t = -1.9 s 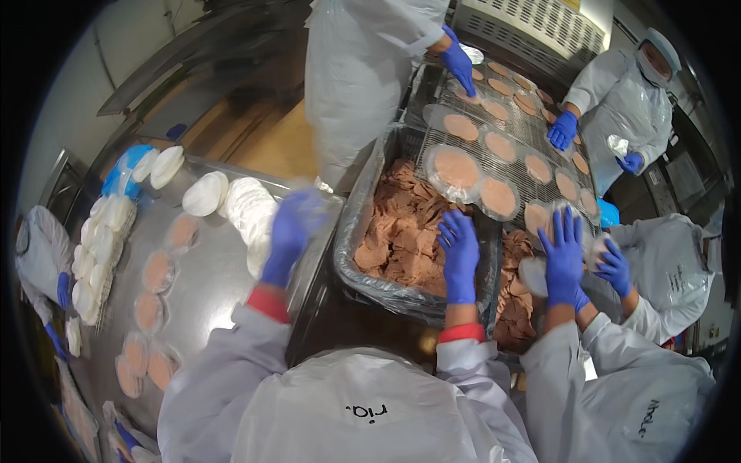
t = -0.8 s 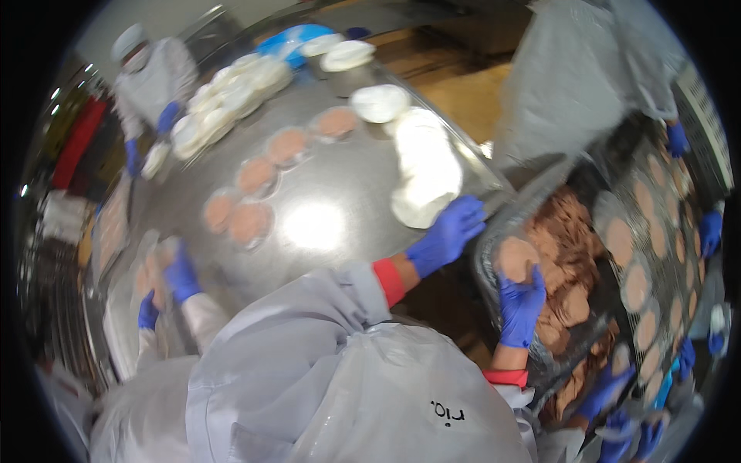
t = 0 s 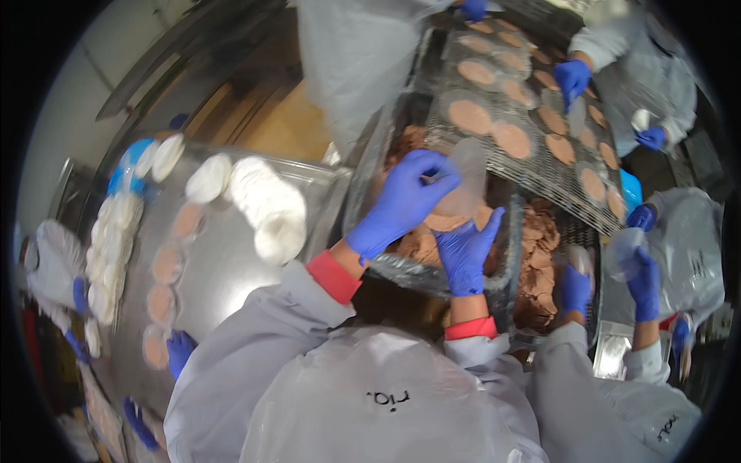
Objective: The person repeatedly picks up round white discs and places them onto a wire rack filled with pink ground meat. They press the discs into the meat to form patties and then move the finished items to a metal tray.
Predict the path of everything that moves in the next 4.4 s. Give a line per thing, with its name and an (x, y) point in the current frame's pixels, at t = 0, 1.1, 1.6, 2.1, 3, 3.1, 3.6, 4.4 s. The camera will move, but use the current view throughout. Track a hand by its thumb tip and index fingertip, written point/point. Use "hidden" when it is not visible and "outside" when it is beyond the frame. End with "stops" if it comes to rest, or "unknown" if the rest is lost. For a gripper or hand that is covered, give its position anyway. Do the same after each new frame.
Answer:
pink patty on clear film: (470, 116) (446, 178) hidden hidden hidden hidden hidden hidden
pink patty on clear film: (512, 140) (526, 180) (192, 288) (151, 355) stops
pink patty on clear film: hidden (470, 129) (470, 129) (440, 204) hidden hidden hidden hidden
pink patty on clear film: hidden hidden (521, 173) (501, 218) hidden hidden hidden hidden
pink patty on clear film: hidden (473, 78) (473, 78) (473, 78) (473, 78) (429, 164) (363, 233) hidden
pink patty on clear film: hidden (515, 101) (515, 101) (515, 101) (515, 101) (484, 206) hidden hidden
pink patty on clear film: hidden hidden hidden (430, 87) (430, 87) (430, 87) (430, 87) (400, 178)
pink patty on clear film: hidden hidden hidden hidden (489, 129) (489, 129) (489, 129) (496, 186)
left hand: (453, 188)/(448, 164) (400, 145)/(449, 152) (245, 248)/(248, 240) (441, 192)/(443, 184) (433, 177)/(434, 175) (428, 179)/(431, 175) (274, 264)/(272, 253) (411, 158)/(429, 151)
right hand: (499, 210)/(460, 188) (541, 185)/(533, 168) (421, 188)/(404, 184) (507, 213)/(503, 204) (511, 200)/(499, 189) (511, 200)/(494, 183) (396, 218)/(365, 209) (508, 197)/(498, 187)

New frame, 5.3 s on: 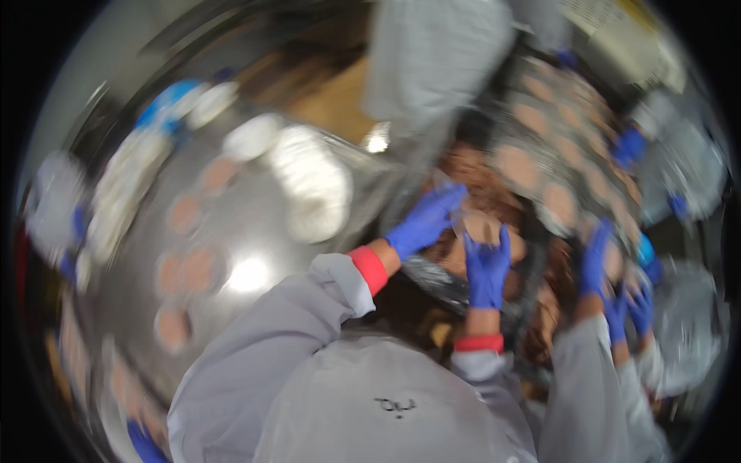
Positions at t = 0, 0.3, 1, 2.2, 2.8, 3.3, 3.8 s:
pink patty on clear film: (518, 167) (507, 183) (456, 190) hidden hidden hidden hidden
pink patty on clear film: (559, 205) (551, 219) hidden hidden hidden hidden hidden
pink patty on clear film: hidden (534, 130) (534, 130) (199, 251) (167, 272) hidden hidden
pink patty on clear film: hidden hidden (546, 116) (546, 116) (496, 180) (443, 190) hidden
pink patty on clear film: hidden hidden (579, 148) (579, 148) (537, 219) hidden hidden
pink patty on clear film: hidden hidden hidden hidden (524, 135) (524, 135) (518, 164)
pink patty on clear film: hidden hidden hidden hidden (560, 168) (560, 168) (547, 208)
left hand: (457, 191)/(462, 189) (504, 184)/(509, 186) (443, 161)/(456, 171) (218, 246)/(220, 236) (497, 183)/(497, 182) (325, 219)/(324, 205) (487, 190)/(489, 174)
right hand: (502, 231)/(491, 223) (557, 226)/(553, 219) (589, 221)/(564, 212) (375, 225)/(351, 232) (545, 229)/(541, 218) (457, 192)/(458, 179) (554, 225)/(547, 213)

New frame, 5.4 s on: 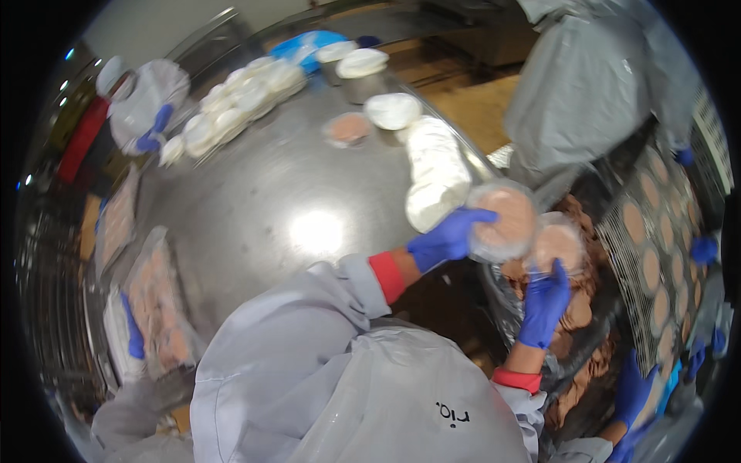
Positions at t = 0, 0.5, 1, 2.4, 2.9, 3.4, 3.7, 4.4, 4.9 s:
pink patty on clear film: (504, 219) (233, 195) (233, 195) (233, 195) hidden hidden hidden hidden hidden
pink patty on clear film: (556, 247) (536, 251) hidden hidden hidden hidden hidden hidden hidden
pink patty on clear film: hidden (623, 234) (600, 256) hidden hidden hidden hidden hidden hidden
pink patty on clear film: hidden (642, 282) (624, 302) hidden hidden hidden hidden hidden hidden
pink patty on clear film: hidden hidden (632, 208) (578, 228) (241, 201) stops
pink patty on clear film: hidden hidden hidden (660, 240) (660, 240) (641, 252) (619, 260) hidden hidden
pink patty on clear film: hidden hidden hidden (675, 281) (675, 281) (626, 297) hidden hidden hidden
pink patty on clear film: hidden hidden hidden hidden (662, 219) (662, 219) (662, 219) (662, 219) (642, 272)
left hand: (494, 216)/(500, 210) (464, 181)/(469, 172) (588, 251)/(588, 250) (561, 231)/(566, 230) (379, 172)/(379, 167) (596, 255)/(600, 251) (496, 227)/(506, 213) (572, 235)/(576, 225) (590, 227)/(598, 247)
right hand: (557, 263)/(554, 250) (544, 263)/(541, 246) (612, 302)/(611, 292) (579, 268)/(574, 246) (578, 274)/(564, 261) (629, 307)/(623, 286) (606, 291)/(590, 260) (612, 288)/(630, 272) (572, 284)/(583, 264)

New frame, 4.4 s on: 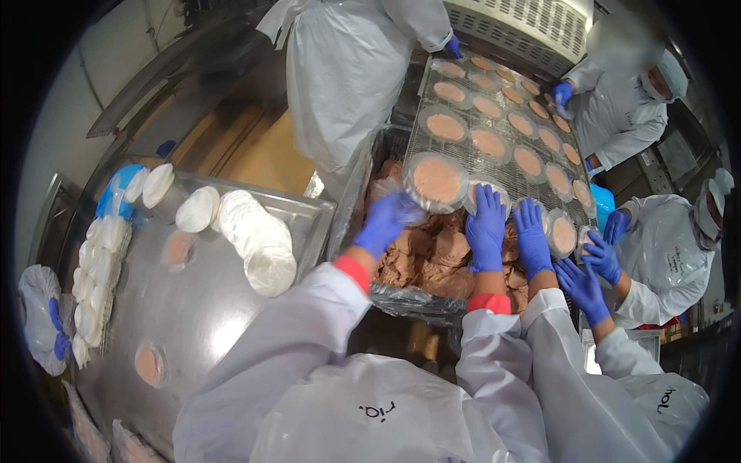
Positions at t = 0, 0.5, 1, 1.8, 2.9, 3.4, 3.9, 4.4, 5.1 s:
pink patty on clear film: (437, 179) (431, 213) (409, 223) hidden hidden hidden hidden hidden hidden
pink patty on clear film: (445, 126) (445, 126) (445, 126) (190, 292) (163, 337) (163, 337) (163, 337) (163, 337) hidden
pink patty on clear film: (489, 142) (489, 142) (489, 142) (236, 292) hidden hidden hidden hidden hidden
pink patty on clear film: hidden hidden (451, 135) (451, 135) (433, 218) (449, 226) hidden hidden hidden
pink patty on clear film: hidden hidden hidden hidden (419, 147) (419, 147) (405, 196) (174, 288) hidden
pink patty on clear film: hidden hidden hidden hidden hidden (430, 136) (430, 136) (430, 136) (423, 180)
pink patty on clear film: hidden hidden hidden hidden hidden (472, 139) (472, 139) (472, 139) (484, 201)
left hand: (404, 201)/(403, 189) (407, 187)/(432, 194) (401, 196)/(416, 198) (203, 284)/(207, 278) (402, 213)/(393, 196) (373, 207)/(371, 199) (404, 196)/(400, 187) (188, 280)/(195, 272) (419, 185)/(418, 179)
right hand: (475, 212)/(482, 186) (425, 243)/(422, 220) (483, 238)/(478, 228) (317, 253)/(312, 243) (470, 226)/(453, 211) (463, 224)/(456, 216) (453, 224)/(439, 213) (325, 242)/(309, 243) (487, 212)/(490, 208)

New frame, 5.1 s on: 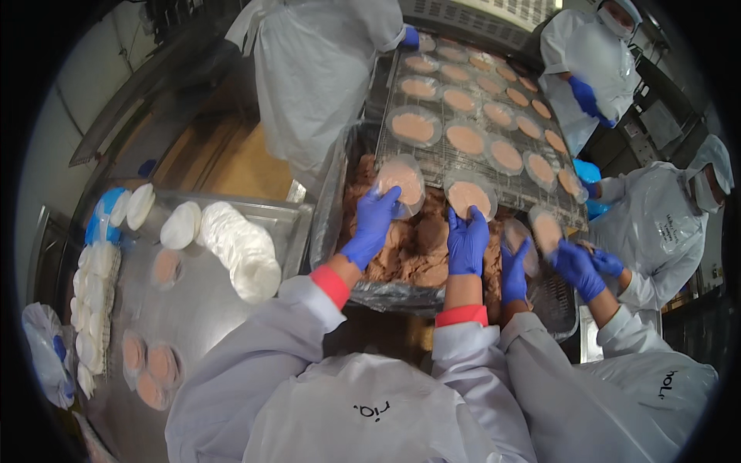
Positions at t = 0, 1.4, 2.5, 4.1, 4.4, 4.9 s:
pink patty on clear film: (412, 127) (392, 221) hidden hidden hidden hidden
pink patty on clear film: hidden (411, 138) (392, 186) (161, 336) stops
pink patty on clear film: hidden hidden (401, 131) (344, 202) (375, 195) (322, 215)
pink patty on clear film: hidden hidden hidden (460, 163) (460, 163) (381, 166)
left hand: (398, 186)/(397, 180) (315, 244)/(311, 224) (378, 178)/(398, 172) (325, 191)/(345, 189) (357, 174)/(372, 177) (293, 196)/(326, 192)
right hand: (474, 205)/(476, 200) (439, 209)/(401, 200) (475, 180)/(468, 169) (477, 175)/(475, 169) (479, 202)/(468, 200) (425, 157)/(418, 146)

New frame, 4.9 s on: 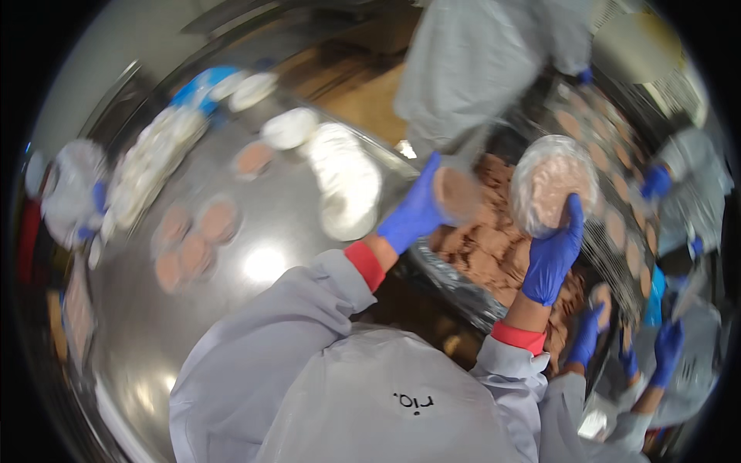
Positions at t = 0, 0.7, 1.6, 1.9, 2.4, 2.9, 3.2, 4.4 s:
pink patty on clear film: (556, 188) (216, 300) (216, 300) (216, 300) (216, 300) (216, 300) (216, 300) hidden
pink patty on clear film: hidden hidden (584, 170) (584, 170) (549, 194) hidden hidden hidden
pink patty on clear film: hidden hidden (601, 203) (601, 203) (540, 231) hidden hidden hidden
translucent round film disc: hidden hidden hidden hidden hidden (349, 211) (469, 186) hidden
pink patty on clear film: hidden hidden hidden hidden hidden hidden (589, 224) (516, 229)
left hand: (438, 160)/(466, 173) (417, 178)/(416, 160) (539, 150)/(533, 143) (527, 182)/(529, 186) (524, 202)/(528, 182) (353, 211)/(355, 207) (473, 169)/(480, 168) (484, 187)/(485, 185)
right hand: (575, 197)/(567, 183) (515, 221)/(499, 213) (605, 245)/(602, 235) (603, 237)/(597, 222) (567, 244)/(546, 219) (566, 171)/(577, 157) (581, 237)/(574, 229) (536, 231)/(524, 221)

